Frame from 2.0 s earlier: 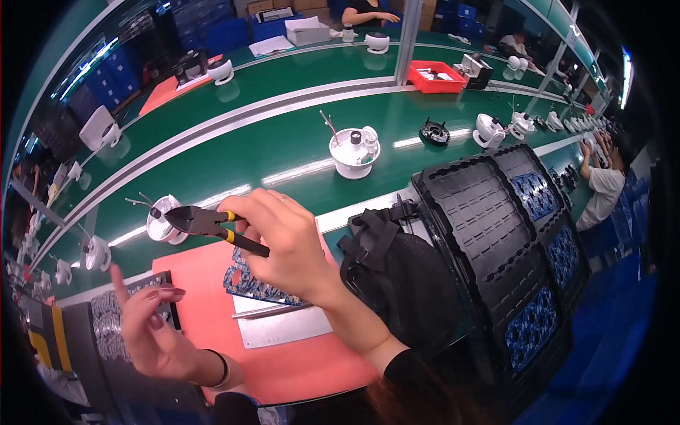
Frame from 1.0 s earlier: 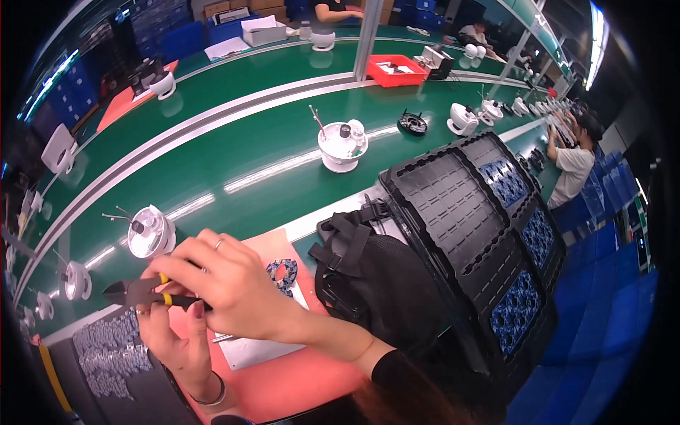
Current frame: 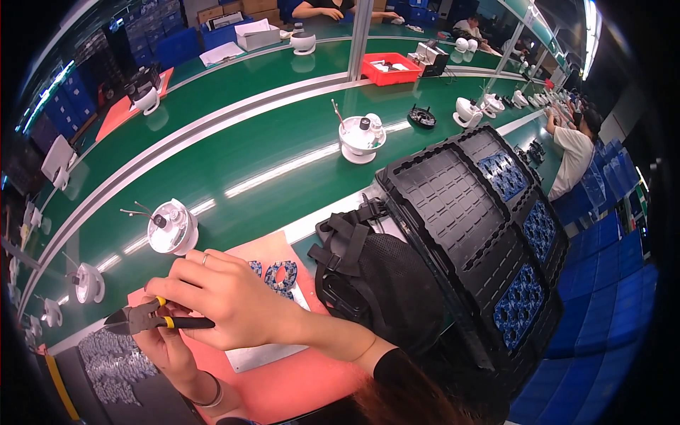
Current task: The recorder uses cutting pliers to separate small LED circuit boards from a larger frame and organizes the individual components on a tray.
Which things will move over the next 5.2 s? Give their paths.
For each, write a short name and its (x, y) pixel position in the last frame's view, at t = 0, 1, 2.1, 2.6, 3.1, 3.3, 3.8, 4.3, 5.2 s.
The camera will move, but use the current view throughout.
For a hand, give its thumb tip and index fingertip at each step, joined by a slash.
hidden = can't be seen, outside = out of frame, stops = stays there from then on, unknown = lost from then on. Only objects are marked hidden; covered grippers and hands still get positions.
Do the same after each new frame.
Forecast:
black and yellow cutting pliers: (155, 317) (157, 322) (158, 323) (158, 323) (171, 283) (242, 169) (269, 139) (279, 151) (306, 134)
left hand: (159, 316)/(162, 297) (162, 312)/(156, 289) (166, 311)/(161, 290) (165, 313)/(159, 290) (164, 291)/(160, 274) (191, 229)/(188, 218) (244, 182)/(237, 185) (250, 166)/(247, 169) (264, 160)/(259, 165)
right hand: (181, 321)/(155, 288) (183, 324)/(154, 294) (185, 325)/(154, 295) (184, 324)/(155, 295) (190, 291)/(166, 260) (239, 195)/(241, 158) (279, 130)/(267, 128) (293, 140)/(281, 142) (317, 130)/(310, 130)

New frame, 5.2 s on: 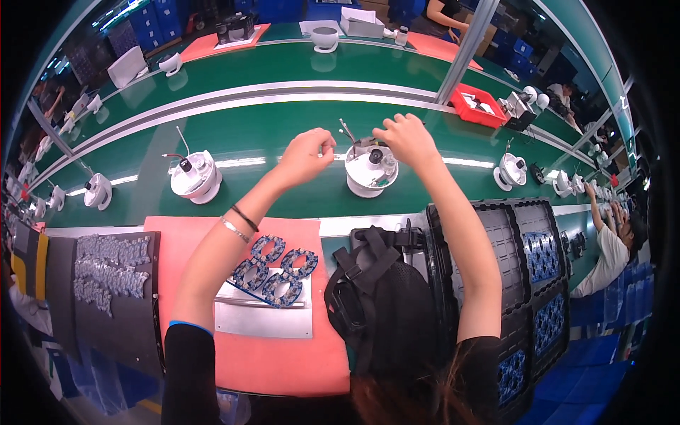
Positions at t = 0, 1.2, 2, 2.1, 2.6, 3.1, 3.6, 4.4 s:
black and yellow cutting pliers: (378, 139) (263, 137) (253, 147) (254, 146) (263, 116) (179, 251) (224, 224) (201, 229)
left hand: (329, 148)/(322, 150) (209, 166)/(208, 163) (234, 152)/(236, 150) (235, 152)/(237, 149) (206, 182)/(208, 183) (221, 390)/(223, 397) (179, 401)/(177, 404) (110, 311)/(93, 296)
right hand: (390, 140)/(384, 137) (277, 138)/(263, 126) (269, 138)/(258, 138) (268, 138)/(259, 139) (280, 119)/(273, 111) (220, 260)/(177, 225) (253, 245)/(230, 207) (227, 247)/(205, 203)

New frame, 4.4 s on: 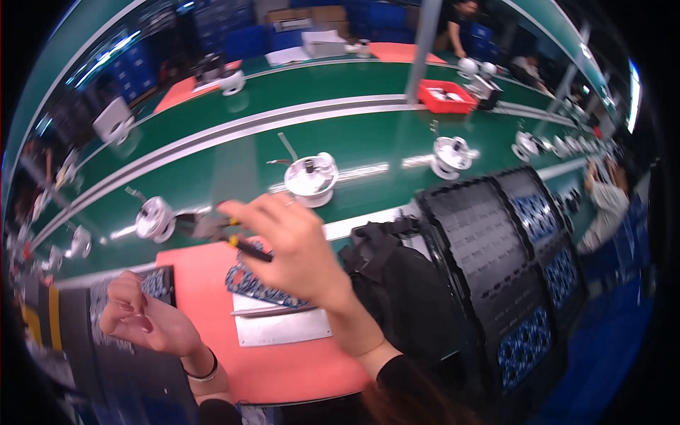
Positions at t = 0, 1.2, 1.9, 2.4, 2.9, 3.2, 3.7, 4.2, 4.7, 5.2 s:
black and yellow cutting pliers: (224, 229) (190, 263) (175, 279) (172, 286) (172, 290) (174, 288) stops
left hand: (143, 312)/(125, 302) (145, 285)/(141, 224) (157, 288)/(155, 243) (153, 286)/(169, 249) (156, 282)/(176, 252) (159, 282)/(179, 248) (164, 284)/(185, 244) (164, 288)/(178, 244) (165, 288)/(180, 249) (154, 266)/(190, 246)
right hand: (247, 244)/(227, 204) (199, 286)/(185, 252) (186, 295)/(176, 265) (186, 297)/(174, 267) (188, 298)/(174, 269) (188, 295)/(175, 267) (186, 297)/(172, 263) (184, 296)/(171, 266) (183, 295)/(171, 262) (186, 290)/(174, 261)

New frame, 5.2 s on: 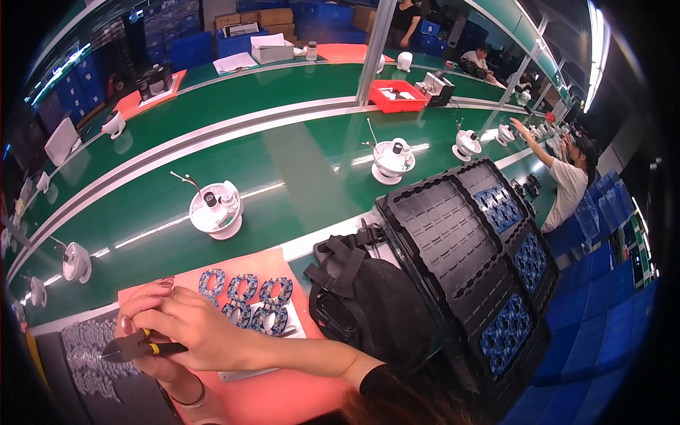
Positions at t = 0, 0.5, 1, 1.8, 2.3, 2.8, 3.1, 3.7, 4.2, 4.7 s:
black and yellow cutting pliers: (143, 344) (157, 347) (245, 132) (264, 172) (248, 164) (137, 328) (171, 314) (261, 266) (185, 290) (175, 281)
left hand: (117, 330)/(149, 300) (142, 338)/(170, 292) (214, 209)/(205, 194) (243, 187)/(240, 189) (207, 293)/(199, 293) outside unknown
right hand: (155, 346)/(135, 321) (171, 349)/(147, 324) (259, 138)/(255, 127) (279, 161)/(269, 162) (274, 158)/(261, 148) (171, 318)/(143, 298) (198, 305)/(175, 286) (229, 271)/(212, 259) (200, 302)/(165, 281) (175, 304)/(155, 269)

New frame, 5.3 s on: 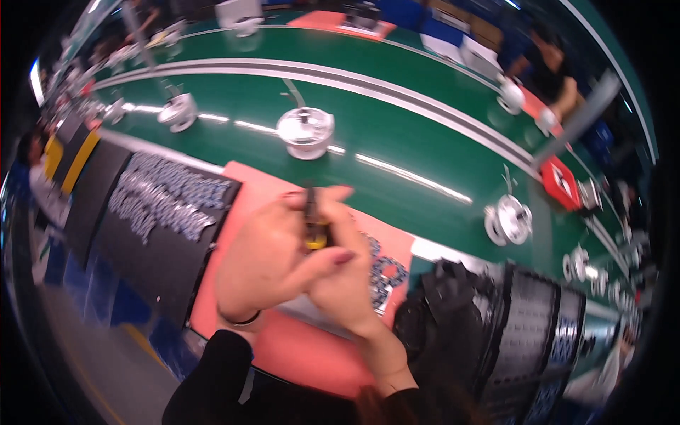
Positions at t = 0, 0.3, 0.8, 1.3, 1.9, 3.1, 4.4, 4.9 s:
black and yellow cutting pliers: (314, 228) (263, 235) (278, 232) (278, 250) (284, 263) (504, 214) (445, 150) (452, 160)
left hand: (356, 257)/(345, 211) (320, 258)/(308, 190) (323, 240)/(325, 193) (333, 261)/(329, 204) (343, 273)/(343, 214) (347, 273)/(369, 224) (419, 147)/(420, 145) (431, 151)/(433, 150)
right hand: (305, 250)/(310, 196) (271, 258)/(277, 202) (270, 254)/(288, 200) (280, 265)/(288, 215) (291, 271)/(295, 229) (480, 208)/(512, 192) (467, 152)/(457, 141) (471, 159)/(459, 151)

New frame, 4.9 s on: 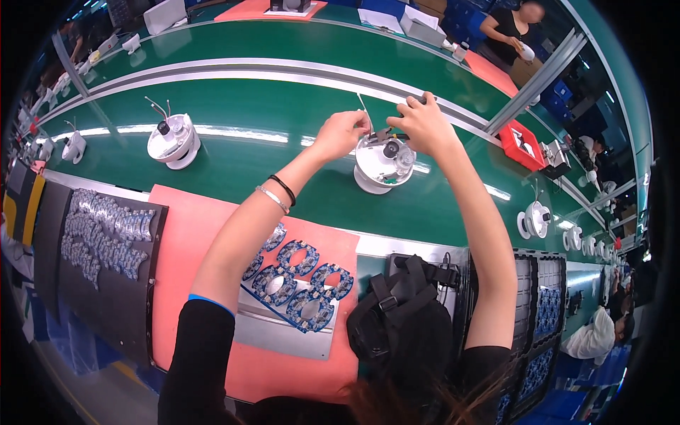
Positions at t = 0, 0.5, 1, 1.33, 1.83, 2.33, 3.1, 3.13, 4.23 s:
black and yellow cutting pliers: (390, 135) (402, 139) (376, 119) (197, 286) (158, 329) (158, 372) (178, 299) (175, 298) (133, 264)
left hand: (363, 129)/(365, 128) (380, 132)/(381, 130) (288, 355)/(286, 348) (218, 416)/(220, 416) (220, 404)/(215, 409) (138, 410)/(141, 344) (189, 304)/(193, 280) (187, 301)/(189, 282) (121, 270)/(130, 224)
right hand: (412, 131)/(396, 125) (419, 141)/(410, 136) (392, 132)/(389, 102) (234, 285)/(207, 267) (181, 322)/(153, 314) (178, 363)/(169, 361) (176, 308)/(171, 241) (172, 310)/(166, 246) (181, 290)/(153, 225)

